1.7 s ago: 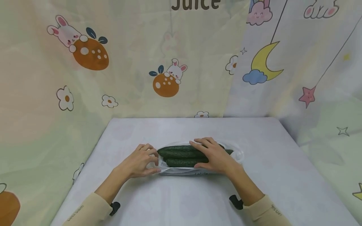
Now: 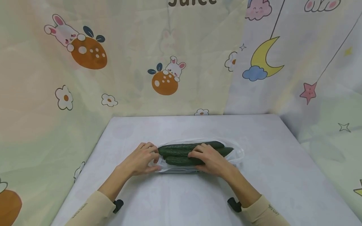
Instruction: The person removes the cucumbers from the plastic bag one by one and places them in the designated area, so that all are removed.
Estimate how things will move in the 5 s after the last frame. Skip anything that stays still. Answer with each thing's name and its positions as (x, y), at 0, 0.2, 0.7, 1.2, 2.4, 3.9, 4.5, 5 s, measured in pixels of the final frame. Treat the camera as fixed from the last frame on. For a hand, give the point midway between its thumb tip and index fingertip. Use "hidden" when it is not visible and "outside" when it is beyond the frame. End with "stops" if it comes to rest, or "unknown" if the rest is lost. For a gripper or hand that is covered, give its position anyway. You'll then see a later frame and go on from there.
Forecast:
green cucumber: (198, 160) (197, 157) (196, 149) (204, 140) (261, 138) (294, 142) (295, 147) (297, 148)
right hand: (193, 163) (192, 160) (188, 153) (198, 144) (250, 135) (290, 140) (293, 144) (291, 137)

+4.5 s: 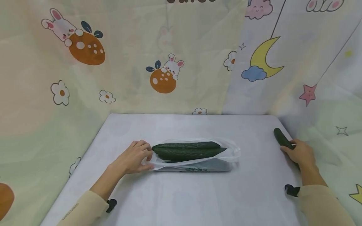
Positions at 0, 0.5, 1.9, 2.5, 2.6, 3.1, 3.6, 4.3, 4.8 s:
green cucumber: (292, 150) (294, 151) (296, 157) stops
right hand: (291, 146) (288, 140) (233, 129) (202, 141) (201, 143) (196, 148) (194, 150) (193, 156) (193, 157)

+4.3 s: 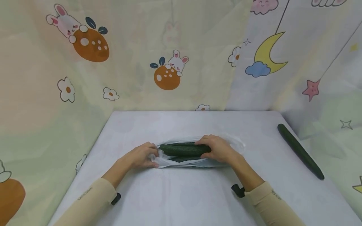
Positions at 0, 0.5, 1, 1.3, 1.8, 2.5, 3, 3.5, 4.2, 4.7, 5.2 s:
green cucumber: (194, 151) (195, 151) (196, 150) (195, 148) (196, 135) (201, 111) (231, 99) (253, 120) (272, 134) (285, 141) (288, 146)
right hand: (199, 152) (199, 153) (200, 153) (197, 151) (200, 138) (210, 118) (237, 107) (256, 120) (274, 132) (288, 138) (290, 142)

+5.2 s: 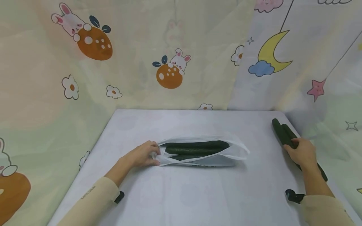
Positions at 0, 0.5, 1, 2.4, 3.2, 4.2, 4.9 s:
green cucumber: (291, 147) (293, 150) (294, 152) hidden (296, 157) stops
right hand: (293, 143) (295, 147) (290, 140) (261, 124) (240, 122) (215, 122) (200, 136)

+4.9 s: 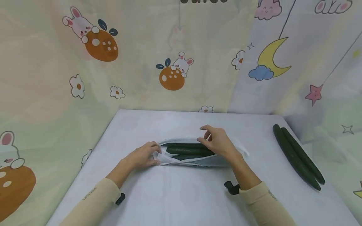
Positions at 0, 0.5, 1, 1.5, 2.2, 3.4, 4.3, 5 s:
green cucumber: (196, 151) (196, 151) (195, 152) (195, 152) (195, 152) (195, 150) (196, 150) (193, 138)
right hand: (201, 136) (196, 146) (194, 146) (192, 146) (189, 145) (192, 147) (197, 149) (196, 140)

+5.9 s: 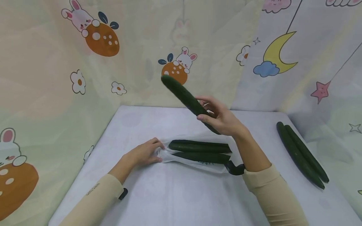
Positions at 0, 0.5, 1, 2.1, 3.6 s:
green cucumber: (191, 104) (222, 81) (247, 99) (268, 130) (279, 144)
right hand: (198, 109) (226, 89) (251, 100) (270, 125) (280, 138)

